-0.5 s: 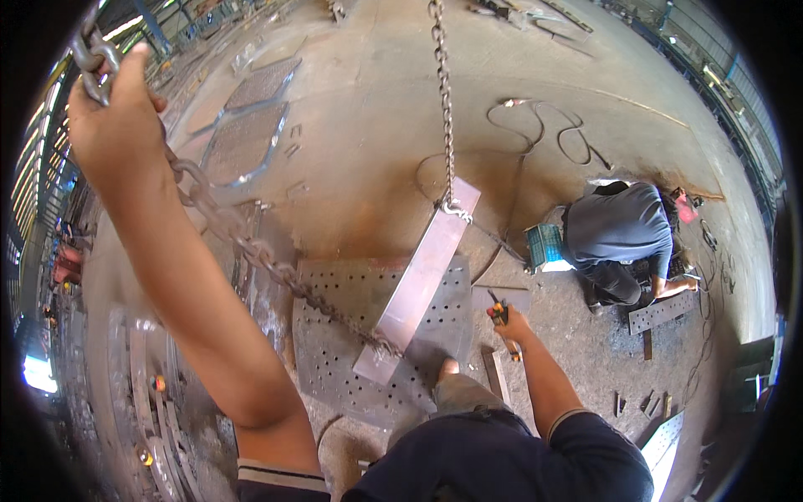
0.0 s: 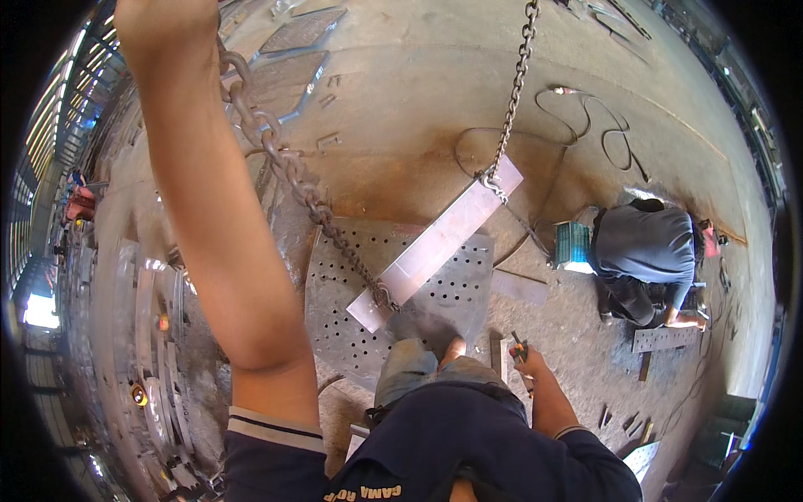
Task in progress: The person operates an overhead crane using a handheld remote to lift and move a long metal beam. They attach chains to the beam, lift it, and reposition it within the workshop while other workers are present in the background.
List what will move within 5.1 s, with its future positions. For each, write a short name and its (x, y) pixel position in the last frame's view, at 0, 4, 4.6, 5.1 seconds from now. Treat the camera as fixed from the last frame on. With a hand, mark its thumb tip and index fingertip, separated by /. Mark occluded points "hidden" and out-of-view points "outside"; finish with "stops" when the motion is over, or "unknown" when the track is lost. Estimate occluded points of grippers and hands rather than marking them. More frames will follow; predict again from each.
long metal beam: (437, 243) (418, 24) (474, 31) (461, 45)
yellow crane remote: (521, 350) (358, 29) (340, 33) (337, 43)
lifting chain with hook: (299, 182) (360, 28) (325, 28) (323, 36)
lifting chain with hook: (517, 88) hidden (565, 116) (567, 149)
right hand: (513, 368)/(525, 349) (352, 21)/(338, 34) (332, 25)/(333, 36) (332, 35)/(325, 42)

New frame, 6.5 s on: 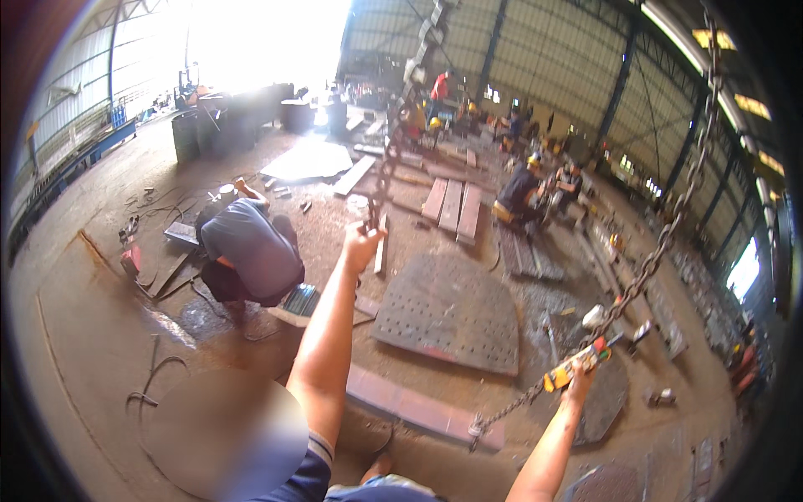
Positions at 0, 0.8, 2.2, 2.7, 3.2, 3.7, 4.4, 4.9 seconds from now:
long metal beam: (399, 405) outside outside outside (222, 482) (187, 404) (144, 301) (123, 258)
yellow crane remote: (575, 365) (586, 456) outside outside (494, 498) (400, 420) (272, 302) (210, 255)
lifting chain with hook: (634, 289) (666, 386) outside outside (506, 484) (392, 401) (264, 298) (209, 256)
lifting chain with hook: (384, 182) (394, 237) (243, 491) (195, 445) (159, 328) (137, 309) (124, 248) (117, 232)
left hand: (383, 232)/(378, 237) (368, 346)/(361, 338) outside (207, 467)/(212, 464) (168, 357)/(172, 363) (145, 262)/(143, 273) (131, 203)/(132, 204) (114, 183)/(117, 183)
right hand: (576, 360)/(590, 350) (592, 455)/(606, 439) outside outside (491, 501)/(518, 489) (396, 412)/(423, 401) (265, 306)/(282, 284) (203, 260)/(220, 241)

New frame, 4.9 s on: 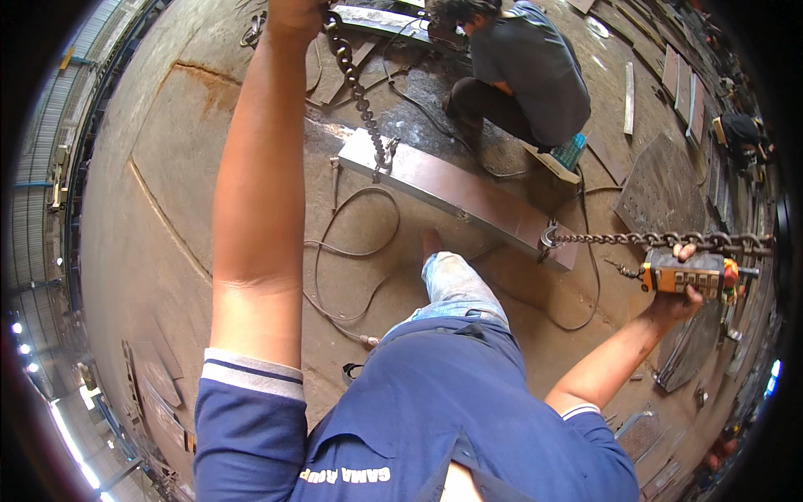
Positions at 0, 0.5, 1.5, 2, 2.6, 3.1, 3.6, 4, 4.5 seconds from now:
long metal beam: (460, 196) (306, 92) (186, 144) (151, 125) (154, 93) (174, 94) (188, 88) (203, 52) (208, 11)
yellow crane remote: (690, 275) (631, 208) (537, 217) (357, 185) (310, 126) (361, 148) (388, 170) (400, 137) (372, 61)
lifting chain with hook: (665, 240) (594, 156) (408, 142) (333, 170) (292, 179) (326, 199) (351, 208) (364, 191) (344, 139)
lifting chain with hook: (353, 82) (244, 52) (163, 93) (138, 93) (138, 81) (141, 77) (153, 73) (168, 54) (175, 35)
left hand: outside outside/(208, 2) (148, 39)/(152, 40) (124, 67)/(127, 73) (128, 63)/(131, 70) (133, 60)/(136, 64) (139, 58)/(143, 65) (148, 43)/(152, 52) (156, 26)/(157, 31)
right hand: (690, 294)/(703, 253) (645, 242)/(674, 163) (519, 206)/(581, 243) (335, 164)/(399, 147) (290, 143)/(329, 89) (351, 157)/(383, 116) (381, 183)/(408, 138) (396, 140)/(425, 110) (354, 57)/(405, 41)

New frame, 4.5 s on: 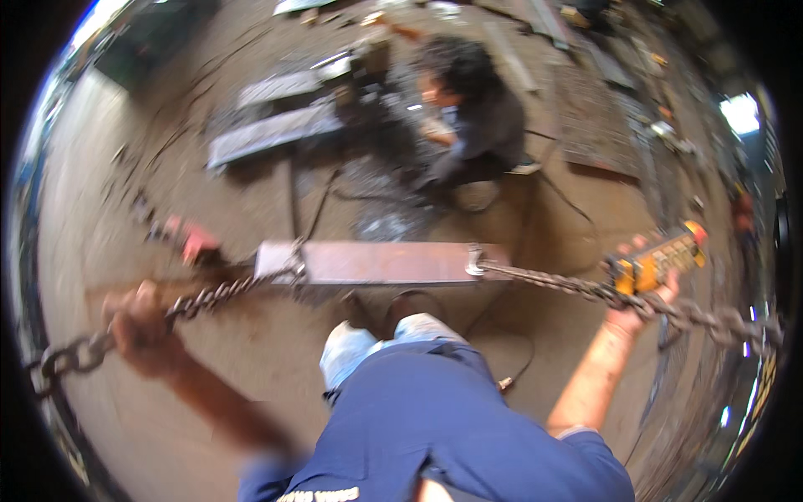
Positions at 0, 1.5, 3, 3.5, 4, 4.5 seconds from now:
long metal beam: (383, 262) (490, 344) (271, 148) (387, 237) (406, 256) (410, 243)
yellow crane remote: (656, 260) (682, 230) (701, 274) (694, 266) (680, 184) (647, 126)
lifting chain with hook: (634, 301) (715, 268) (684, 345) stops
lifting chain with hook: (176, 311) (118, 282) hidden (78, 238) (86, 243) (90, 240)
left hand: (118, 316)/(124, 322) (34, 233)/(42, 273) unknown
right hand: (673, 272)/(654, 236) (653, 231)/(662, 221) (714, 270)/(700, 254) (701, 262)/(686, 249) (658, 202)/(678, 175) (646, 138)/(638, 110)

